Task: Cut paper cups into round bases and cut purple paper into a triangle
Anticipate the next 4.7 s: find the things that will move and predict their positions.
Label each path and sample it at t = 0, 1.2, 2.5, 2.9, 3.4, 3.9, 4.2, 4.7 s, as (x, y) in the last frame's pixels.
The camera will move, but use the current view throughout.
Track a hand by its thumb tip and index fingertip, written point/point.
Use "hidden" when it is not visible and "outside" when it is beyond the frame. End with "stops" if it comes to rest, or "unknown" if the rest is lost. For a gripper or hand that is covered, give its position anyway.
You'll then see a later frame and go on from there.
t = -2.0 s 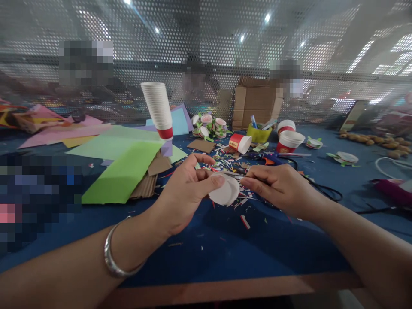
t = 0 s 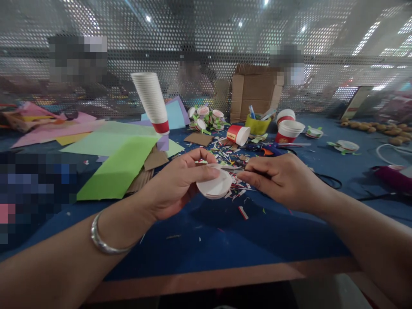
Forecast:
white paper cup base: (215, 185) (219, 205) (211, 175) (218, 178) (216, 170) (217, 177) (219, 182) (223, 173)
red-handled scissors: (239, 170) (244, 181) (258, 157) (257, 158) (244, 165) (244, 167) (244, 167) (248, 165)
left hand: (224, 171)/(214, 164) (237, 192)/(234, 185) (219, 162)/(212, 159) (226, 170)/(216, 158) (222, 165)/(215, 156) (226, 166)/(219, 161) (226, 169)/(217, 166) (227, 177)/(214, 174)
right hand: (238, 175)/(264, 185) (233, 190)/(238, 193) (251, 154)/(257, 157) (241, 160)/(252, 164) (231, 172)/(241, 176) (235, 175)/(243, 176) (235, 176)/(245, 178) (240, 171)/(250, 173)

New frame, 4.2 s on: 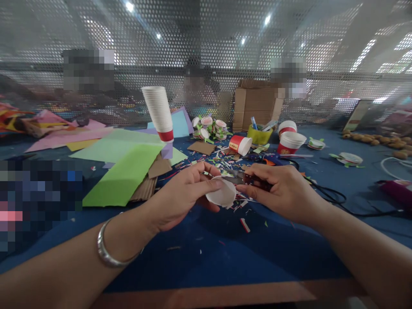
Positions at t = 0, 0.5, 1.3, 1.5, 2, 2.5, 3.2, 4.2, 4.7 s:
white paper cup base: (221, 193) (226, 184) (219, 171) (219, 170) (217, 168) (218, 169) (215, 168) (219, 179) (222, 199)
left hand: (229, 180)/(220, 176) (230, 189)/(218, 185) (230, 187)/(215, 161) (230, 185)/(216, 159) (231, 186)/(215, 157) (232, 187)/(217, 158) (225, 182)/(212, 159) (229, 180)/(224, 175) (231, 179)/(237, 194)
right hand: (238, 187)/(247, 189) (243, 183)/(252, 185) (239, 191)/(250, 199) (237, 194)/(250, 199) (239, 187)/(251, 200) (239, 186)/(253, 201) (240, 185)/(261, 201) (242, 186)/(262, 195) (243, 189)/(260, 198)

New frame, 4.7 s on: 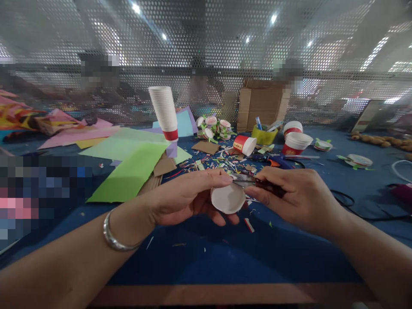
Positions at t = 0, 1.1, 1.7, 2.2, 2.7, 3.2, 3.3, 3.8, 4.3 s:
white paper cup base: (227, 198) (229, 204) (227, 203) (230, 207) (235, 218) (237, 198) (236, 193) (227, 195) (228, 191)
left hand: (236, 178)/(241, 193) (234, 177)/(246, 205) (232, 175)/(247, 206) (236, 184)/(251, 210) (256, 198)/(251, 217) (246, 200)/(243, 201) (246, 195)/(239, 201) (231, 185)/(240, 191) (237, 189)/(240, 189)
right hand: (248, 189)/(265, 198) (247, 194)/(270, 206) (245, 192)/(262, 200) (238, 195)/(242, 195) (241, 196)/(247, 200) (247, 192)/(248, 194) (246, 186)/(248, 189) (244, 187)/(247, 188) (247, 187)/(252, 191)

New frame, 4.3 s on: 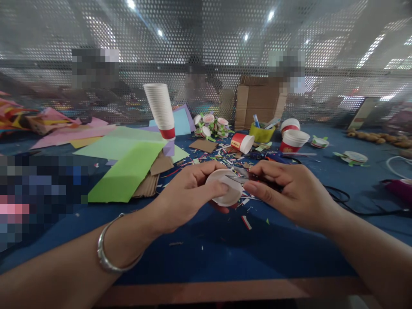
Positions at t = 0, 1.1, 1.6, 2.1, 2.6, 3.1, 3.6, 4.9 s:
white paper cup base: (225, 189) (230, 204) (228, 203) (228, 201) (225, 212) (228, 211) (219, 186) (225, 204)
red-handled scissors: (248, 178) (249, 184) (247, 183) (254, 176) (245, 189) (247, 189) (263, 179) (244, 181)
left hand: (234, 187)/(237, 187) (242, 200)/(245, 203) (243, 199)/(245, 204) (239, 200)/(240, 207) (247, 201)/(240, 204) (244, 199)/(239, 195) (230, 172)/(227, 171) (238, 182)/(231, 184)
right hand: (244, 185)/(249, 188) (242, 193)/(257, 202) (241, 192)/(258, 202) (238, 187)/(246, 189) (239, 201)/(240, 204) (242, 204)/(242, 204) (252, 165)/(258, 173) (236, 187)/(237, 191)

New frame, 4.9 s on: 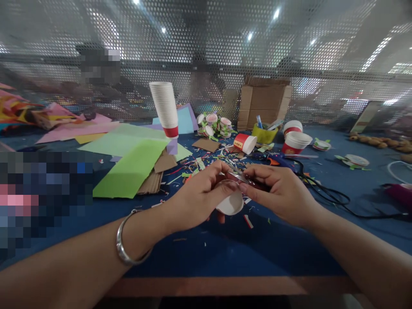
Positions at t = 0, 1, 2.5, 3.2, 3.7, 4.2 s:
white paper cup base: (229, 202) (230, 202) (231, 192) (231, 189) (229, 185) (226, 182)
red-handled scissors: (247, 180) (245, 176) (248, 178) (247, 177) (245, 173) (256, 177)
left hand: (242, 181)/(234, 183) (245, 184)/(241, 190) (234, 179)/(222, 176) (237, 178)/(229, 158) (231, 171)/(225, 165) (231, 167)/(223, 167)
right hand: (239, 186)/(241, 190) (239, 184)/(242, 189) (242, 188)/(252, 198) (243, 180)/(254, 195) (241, 176)/(254, 192) (245, 169)/(257, 185)

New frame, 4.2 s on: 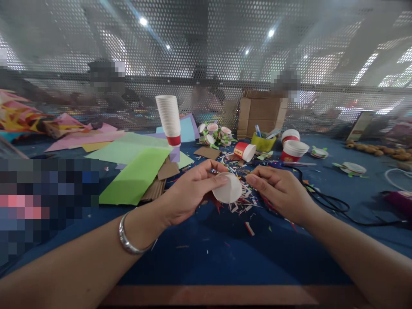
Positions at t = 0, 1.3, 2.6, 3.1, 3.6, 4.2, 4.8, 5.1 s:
white paper cup base: (228, 189) (232, 179) (236, 183) (240, 193) (228, 223) stops
white paper cup base: hidden hidden (231, 179) (218, 165) (216, 162) (207, 157) (220, 165) (226, 168)
red-handled scissors: (256, 185) (247, 208) (247, 208) (247, 208) (242, 206) (250, 191) (262, 186) (258, 181)
left hand: (232, 175)/(224, 174) (235, 187)/(232, 166) (240, 188)/(235, 171) (214, 159)/(222, 153) (209, 152)/(221, 151) (202, 147)/(209, 145) (217, 160)/(223, 151) (233, 177)/(233, 159)
right hand: (245, 176)/(258, 192) (244, 192)/(247, 191) (245, 198)/(242, 203) (246, 209)/(248, 215) (244, 211)/(248, 214) (253, 194)/(256, 198) (255, 168)/(257, 181) (254, 171)/(253, 189)

